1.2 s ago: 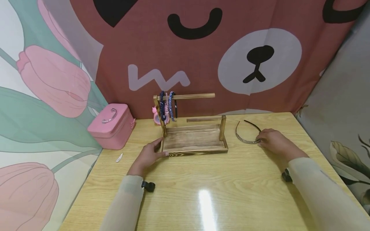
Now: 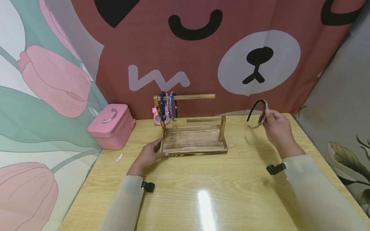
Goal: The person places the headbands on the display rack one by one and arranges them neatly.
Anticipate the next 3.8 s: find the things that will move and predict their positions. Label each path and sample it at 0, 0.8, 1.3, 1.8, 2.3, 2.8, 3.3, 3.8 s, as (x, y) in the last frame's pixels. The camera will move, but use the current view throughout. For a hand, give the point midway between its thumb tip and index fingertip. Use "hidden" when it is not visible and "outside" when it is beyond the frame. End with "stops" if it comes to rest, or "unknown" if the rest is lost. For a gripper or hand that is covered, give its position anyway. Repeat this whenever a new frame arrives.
black rhinestone headband: (258, 113) (243, 89) (224, 74) (201, 76) (191, 80) (186, 93) (181, 106) (180, 107)
right hand: (266, 112) (249, 82) (229, 69) (207, 71) (195, 74) (188, 86) (183, 99) (182, 101)

